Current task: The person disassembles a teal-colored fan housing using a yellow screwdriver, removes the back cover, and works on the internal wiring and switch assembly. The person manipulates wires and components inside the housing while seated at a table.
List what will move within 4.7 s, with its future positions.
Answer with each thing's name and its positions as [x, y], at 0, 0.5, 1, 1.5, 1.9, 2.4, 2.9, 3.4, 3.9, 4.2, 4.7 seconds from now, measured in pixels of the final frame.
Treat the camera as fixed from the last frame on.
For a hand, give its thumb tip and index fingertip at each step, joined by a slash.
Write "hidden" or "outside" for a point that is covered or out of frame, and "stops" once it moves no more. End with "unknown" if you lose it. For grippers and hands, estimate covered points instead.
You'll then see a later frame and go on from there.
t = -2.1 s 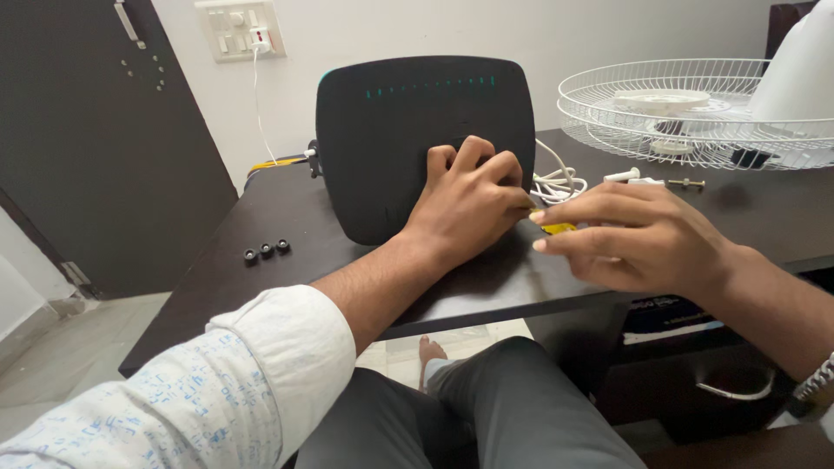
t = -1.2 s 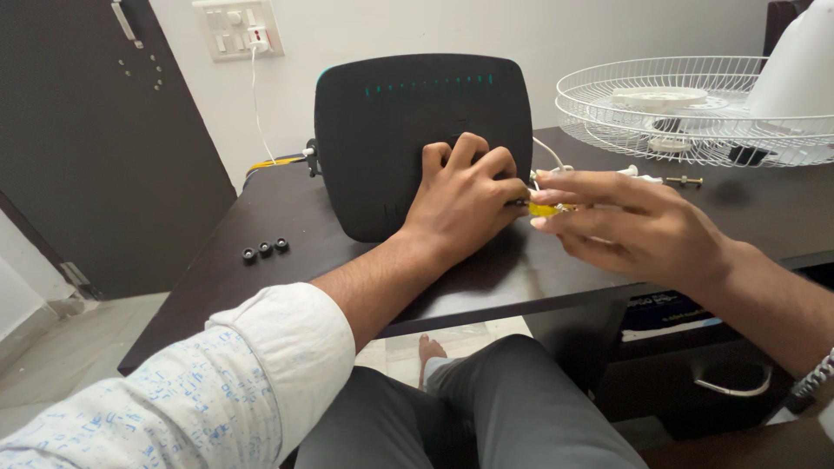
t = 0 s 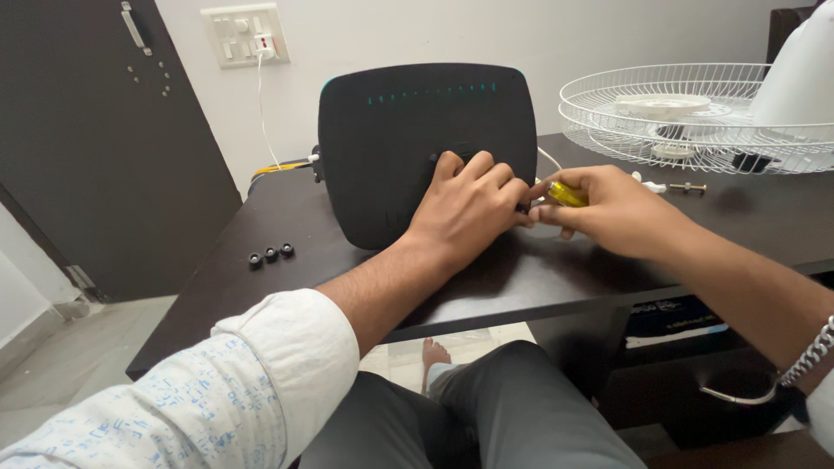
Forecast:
yellow screwdriver: [564, 195] [557, 200] [548, 199] [552, 199] [556, 203] [544, 193] [432, 226] [369, 249] [366, 232] [417, 161] [539, 97]
black vented base cover: [425, 154] [427, 153] [429, 152] [428, 155] [424, 156] [413, 167] stops
small black rubber foot: [524, 208] [525, 210] hidden hidden hidden hidden hidden hidden [276, 268] [271, 270] hidden
left hand: [524, 219]/[510, 199] [529, 219]/[515, 203] [517, 218]/[511, 211] [516, 234]/[520, 221] [521, 245]/[517, 225] [520, 242]/[504, 238] [320, 250]/[324, 239] [261, 270]/[263, 260] [270, 264]/[264, 256] [266, 247]/[248, 236] [339, 99]/[308, 73]
right hand: [535, 214]/[531, 201] [534, 212]/[533, 217] [532, 220]/[529, 219] [534, 212]/[528, 214] [537, 213]/[525, 190] [525, 209]/[532, 210] [389, 252]/[419, 245] [331, 279]/[363, 262] [326, 257]/[358, 236] [374, 180]/[399, 166] [484, 118]/[513, 83]

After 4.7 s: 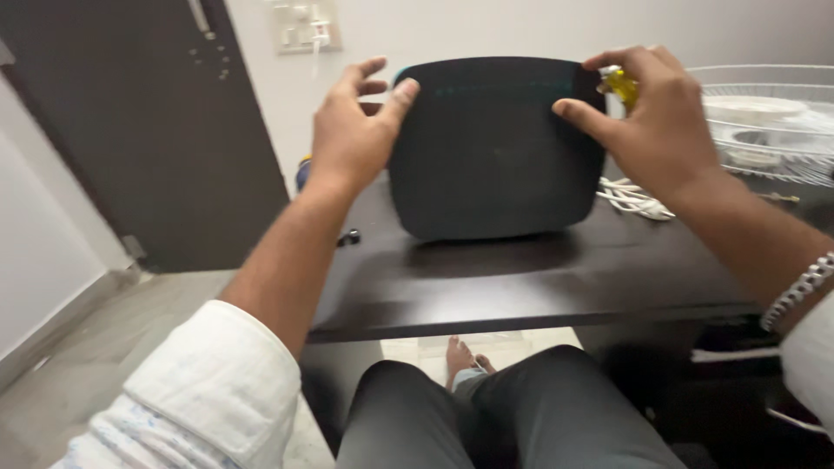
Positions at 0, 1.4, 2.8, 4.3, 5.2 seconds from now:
yellow screwdriver: [620, 87] [648, 86] [694, 104] [568, 225] [600, 208]
black vented base cover: [498, 149] [532, 153] [558, 213] hidden [481, 263]
teal fan base housing: [400, 73] hidden [613, 134] stops
left hand: [411, 84]/[379, 57] [460, 110]/[413, 74] [490, 123]/[477, 115] [358, 150]/[323, 104] [536, 359]/[527, 326]
right hand: [558, 107]/[591, 72] [582, 139]/[627, 59] [623, 127]/[661, 88] [555, 252]/[551, 229] [551, 230]/[558, 216]

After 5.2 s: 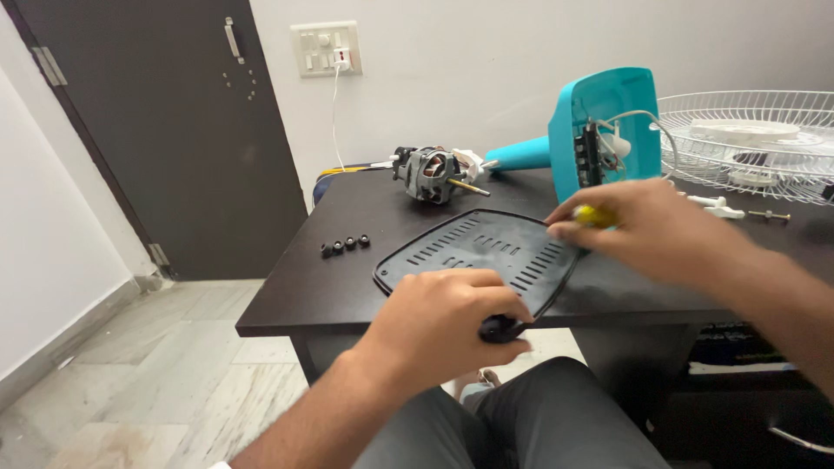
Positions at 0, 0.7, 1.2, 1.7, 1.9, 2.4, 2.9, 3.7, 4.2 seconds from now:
yellow screwdriver: [594, 216] [469, 233] [427, 214] [425, 233] [417, 241] [427, 218] [407, 202] [399, 206] [410, 221]
black vented base cover: [478, 261] [455, 279] stops
small black rubber foot: [326, 250] [326, 250] [325, 256] [370, 251] [378, 248] [374, 253] stops
small black rubber foot: [338, 246] [338, 246] [338, 246] [338, 246] [338, 246] [338, 246] [338, 246] [371, 234] [383, 248]
left hand: [529, 351]/[521, 322] [318, 241]/[315, 223] [336, 262]/[329, 248] [381, 262]/[384, 244] [381, 258]/[384, 241] [383, 250]/[380, 240] [335, 243]/[325, 229] [348, 245]/[341, 243] [354, 232]/[349, 234]
right hand: [548, 236]/[556, 224] [441, 262]/[446, 240] [413, 245]/[405, 233] [404, 270]/[408, 252] [405, 271]/[413, 247] [416, 249]/[411, 240] [392, 233]/[390, 222] [386, 236]/[391, 227] [400, 247]/[393, 242]

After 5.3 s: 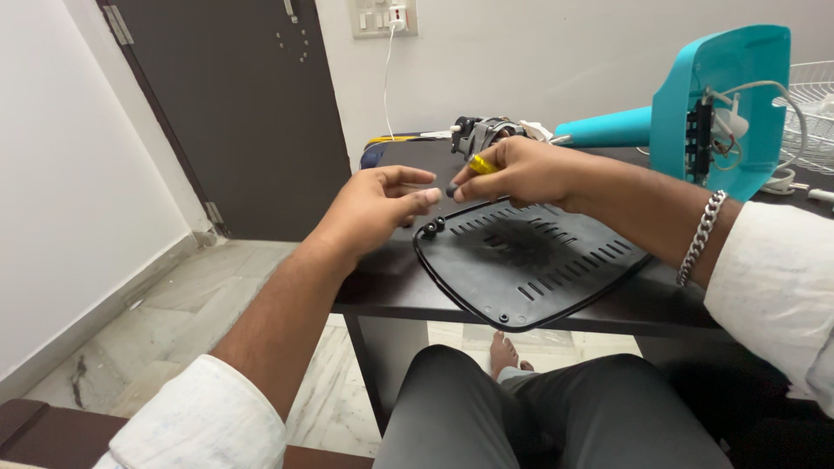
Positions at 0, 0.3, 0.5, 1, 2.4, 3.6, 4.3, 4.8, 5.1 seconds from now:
yellow screwdriver: [485, 165] [474, 193] [473, 194] [478, 167] [559, 225] [545, 221] [636, 217] outside outside
black vented base cover: [529, 258] [529, 258] [529, 258] [529, 258] [511, 261] [411, 259] [498, 259] [767, 278] outside
small black rubber foot: [451, 190] [452, 219] [450, 219] stops
small black rubber foot: [408, 221] [408, 221] [409, 219] [426, 192] [440, 224] stops
left hand: [434, 196]/[432, 183] [411, 210]/[407, 200] [408, 225]/[409, 213] [421, 196]/[424, 189] [504, 366]/[495, 323] [316, 236]/[321, 249] [384, 213]/[389, 226] [560, 173]/[546, 201] [664, 184]/[636, 202]
right hand: [463, 196]/[458, 195] [458, 219]/[458, 211] [462, 220]/[461, 208] [454, 198]/[448, 188] [526, 252]/[543, 226] [507, 247]/[517, 239] [589, 223]/[599, 258] outside outside

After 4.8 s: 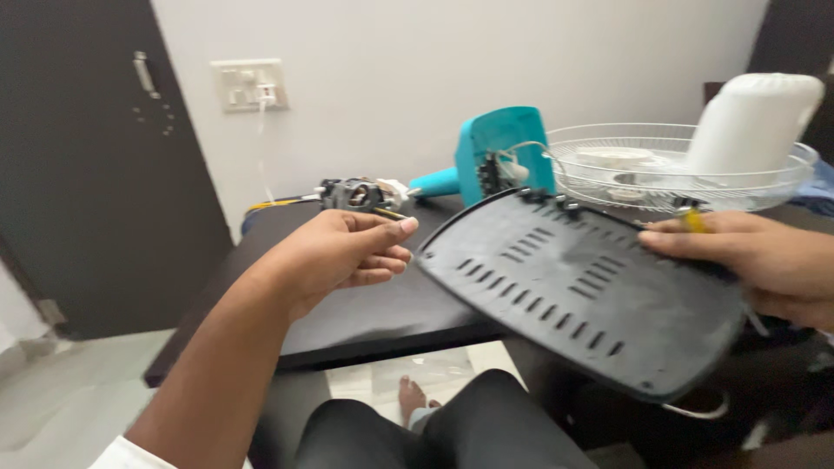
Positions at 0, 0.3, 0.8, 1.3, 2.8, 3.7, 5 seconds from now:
yellow screwdriver: [696, 224] [725, 265] [761, 314] [787, 349] [760, 303] [568, 160] [586, 178]
black vented base cover: [576, 284] [793, 312] outside [698, 369] hidden hidden hidden
teal fan base housing: [504, 156] [504, 156] [504, 156] [504, 156] [494, 180] [493, 191] [438, 207]
metal fan motor: [354, 197] [354, 197] [354, 197] [354, 197] [354, 197] [357, 206] [305, 206]
left hand: [408, 225]/[407, 247] [481, 226]/[473, 240] [530, 233]/[516, 246] [452, 231]/[446, 239] [486, 202]/[440, 181] [383, 190]/[333, 158] [308, 156]/[296, 144]
right hand: [652, 238]/[645, 256] outside outside [741, 384]/[761, 387] [697, 314]/[718, 313] [533, 154]/[545, 182] [564, 162]/[563, 143]

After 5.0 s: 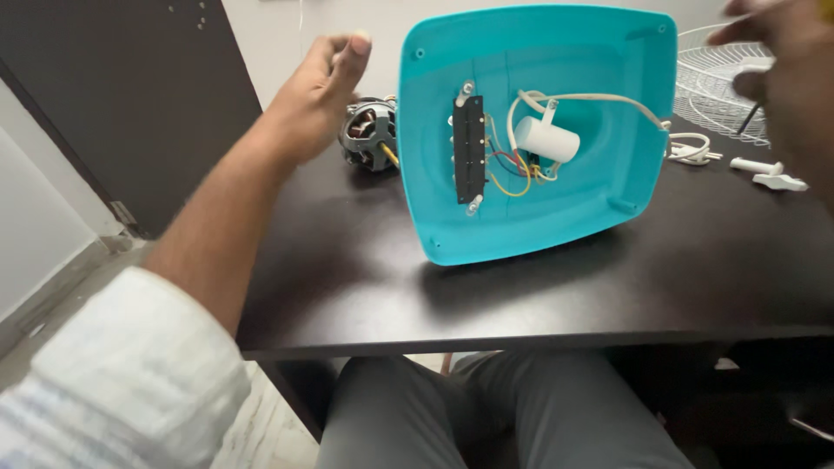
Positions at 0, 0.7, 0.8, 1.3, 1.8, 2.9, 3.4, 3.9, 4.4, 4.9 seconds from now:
yellow screwdriver: [762, 98] [615, 120] [582, 112] [516, 82] [532, 64] [507, 132] [495, 136] [544, 133] [519, 106] [506, 102]
teal fan base housing: [534, 133] [540, 124] [528, 121] [520, 125] [519, 126] [523, 123] [508, 125] stops
left hand: [370, 56]/[355, 43] [483, 118]/[466, 61] [469, 114]/[451, 66] [450, 124]/[433, 68] [457, 116]/[444, 71] [447, 106]/[448, 68] [441, 109]/[426, 59] [445, 112]/[428, 71] [450, 101]/[435, 63] [449, 94]/[437, 67]
right hand: [730, 72]/[736, 42] [562, 102]/[570, 103] [535, 102]/[555, 89] [482, 115]/[485, 78] [495, 84]/[515, 57] [467, 154]/[471, 119] [471, 144]/[469, 109] [521, 140]/[517, 109] [483, 104]/[511, 85] [469, 110]/[502, 85]

